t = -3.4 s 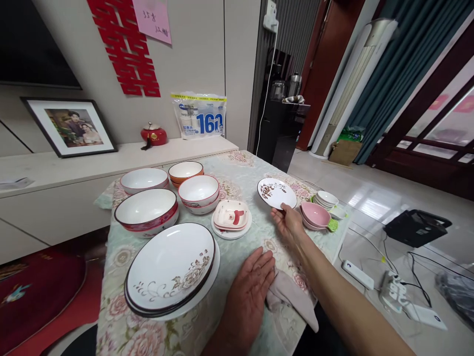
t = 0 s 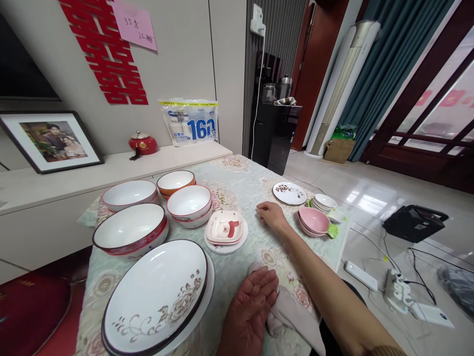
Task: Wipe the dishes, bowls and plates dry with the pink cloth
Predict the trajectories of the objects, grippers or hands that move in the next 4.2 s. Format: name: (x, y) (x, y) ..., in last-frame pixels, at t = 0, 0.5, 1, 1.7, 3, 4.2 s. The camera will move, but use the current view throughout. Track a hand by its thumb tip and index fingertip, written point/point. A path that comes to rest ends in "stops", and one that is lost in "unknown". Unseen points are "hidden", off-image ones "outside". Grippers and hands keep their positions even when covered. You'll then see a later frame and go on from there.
dark-rimmed white plate with golden rose pattern: (156, 295) (156, 295) (156, 295) (155, 303) (124, 355) (280, 276)
pink cloth: (293, 316) (293, 316) (293, 316) (293, 316) (293, 316) (280, 255)
left hand: (262, 291)/(264, 272) (261, 310)/(260, 287) unknown
right hand: (258, 203)/(259, 203) (254, 235)/(253, 230) (254, 236)/(252, 231) (253, 237)/(251, 232) (258, 244)/(254, 240) (283, 247)/(268, 238)

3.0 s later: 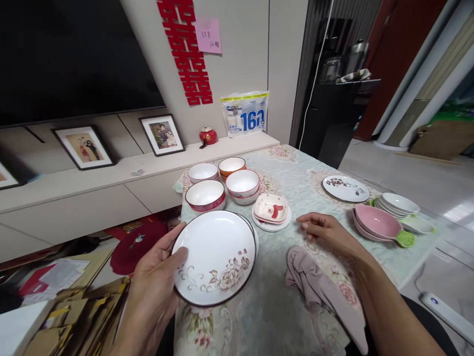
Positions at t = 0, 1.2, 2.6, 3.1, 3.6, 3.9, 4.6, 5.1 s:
dark-rimmed white plate with golden rose pattern: (214, 257) (325, 260) (320, 255) (321, 254) (316, 249) stops
pink cloth: (321, 288) (327, 243) (321, 246) (323, 240) (320, 237) (320, 256) (323, 245) (322, 249)
left hand: (198, 244)/(187, 223) (306, 253)/(290, 226) (308, 271)/(300, 224) (307, 270)/(300, 229) (308, 266)/(301, 224) (307, 269)/(303, 226) (308, 269)/(306, 227) (308, 269)/(307, 225)
right hand: (303, 227)/(299, 224) (331, 239)/(314, 227) (311, 227)/(304, 218) (315, 229)/(309, 220) (314, 232)/(307, 221) (308, 255)/(295, 242) (313, 238)/(304, 226) (314, 243)/(303, 232)

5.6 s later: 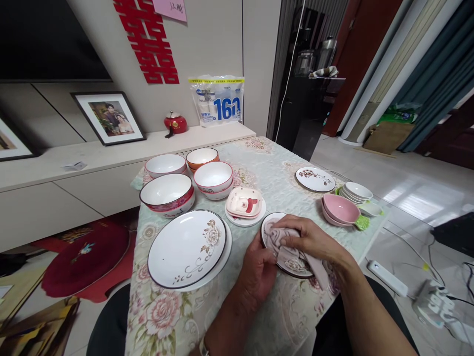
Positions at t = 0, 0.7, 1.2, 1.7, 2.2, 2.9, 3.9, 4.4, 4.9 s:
dark-rimmed white plate with golden rose pattern: (288, 244) (288, 245) (286, 242) (287, 240) (286, 242) (288, 240) (302, 231) (286, 243) (285, 248)
pink cloth: (293, 251) (295, 237) (296, 255) (295, 265) (280, 235) (280, 256) (350, 255) (302, 213) (267, 232)
left hand: (278, 262)/(280, 224) (280, 265)/(280, 221) (273, 244)/(278, 219) (265, 227)/(280, 221) (273, 239)/(271, 220) (266, 229)/(282, 225) (277, 237)/(276, 221) (280, 239)/(275, 227) (283, 249)/(277, 229)
right hand: (280, 238)/(270, 229) (288, 229)/(280, 219) (294, 251)/(281, 246) (296, 269)/(279, 267) (289, 234)/(275, 226) (286, 281)/(266, 247) (322, 217)/(318, 200) (300, 216)/(295, 204) (273, 236)/(263, 230)

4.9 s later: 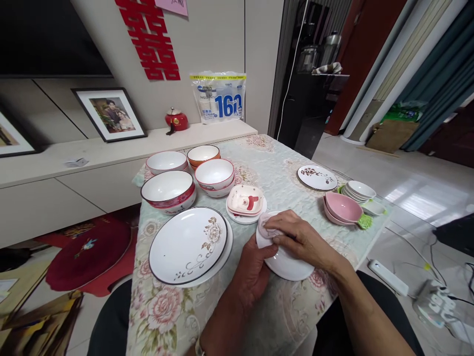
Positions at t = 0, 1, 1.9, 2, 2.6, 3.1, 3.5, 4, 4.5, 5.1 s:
pink cloth: (268, 229) (258, 236) (288, 215) (274, 217) (280, 216) (287, 217) (266, 230) (267, 233) (272, 222) (270, 223)
left hand: (285, 247)/(278, 227) (280, 267)/(280, 241) (278, 261)/(279, 224) (279, 261)/(279, 224) (279, 257)/(279, 228) (281, 262)/(282, 227) (282, 267)/(280, 232) (281, 263)/(281, 227) stops
right hand: (275, 234)/(264, 227) (265, 237)/(257, 237) (287, 214)/(282, 210) (279, 223)/(271, 218) (282, 220)/(275, 215) (287, 214)/(284, 213) (272, 231)/(264, 232) (271, 235)/(262, 235) (274, 227)/(268, 224) (274, 228)/(266, 224)

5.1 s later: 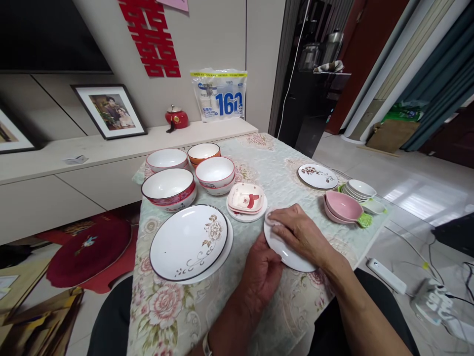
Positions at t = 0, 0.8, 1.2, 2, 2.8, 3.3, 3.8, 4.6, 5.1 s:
dark-rimmed white plate with golden rose pattern: (292, 240) (291, 244) (292, 242) (290, 241) (285, 235) (288, 228) (312, 238) (306, 243) (294, 246)
pink cloth: (270, 221) (265, 231) (266, 236) (283, 246) (286, 242) (310, 243) (342, 266) (346, 267) (310, 210)
left hand: (284, 261)/(282, 226) (280, 257)/(279, 229) (263, 228)/(275, 224) (280, 236)/(277, 220) (278, 234)/(272, 217) (284, 237)/(277, 216) (303, 272)/(332, 257) (285, 261)/(279, 221) (283, 265)/(274, 226)
right hand: (274, 226)/(266, 222) (270, 231)/(263, 235) (270, 246)/(262, 248) (280, 242)/(270, 235) (283, 235)/(278, 230) (308, 205)/(303, 201) (326, 196)/(305, 201) (311, 215)/(304, 206) (306, 211)/(305, 203)

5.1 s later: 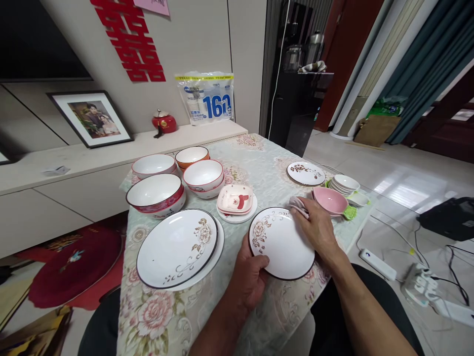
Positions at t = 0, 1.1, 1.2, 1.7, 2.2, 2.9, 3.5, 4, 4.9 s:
dark-rimmed white plate with golden rose pattern: (282, 243) (283, 249) (285, 248) (282, 247) (282, 247) (282, 247) (274, 239) stops
pink cloth: (298, 207) (260, 213) (247, 229) (260, 218) (274, 220) (270, 218) (281, 223) (276, 220) (270, 227)
left hand: (271, 262)/(263, 225) (275, 266)/(271, 227) (275, 266)/(270, 231) (275, 262)/(269, 227) (268, 272)/(270, 226) (269, 273)/(269, 226) (269, 262)/(260, 225) (265, 267)/(256, 229) (246, 226)/(261, 220)
right hand: (293, 207)/(292, 200) (265, 223)/(256, 215) (254, 238)/(241, 233) (265, 225)/(256, 219) (276, 221)/(270, 221) (272, 217)/(264, 212) (286, 214)/(283, 213) (281, 214)/(277, 213) (270, 223)/(262, 222)

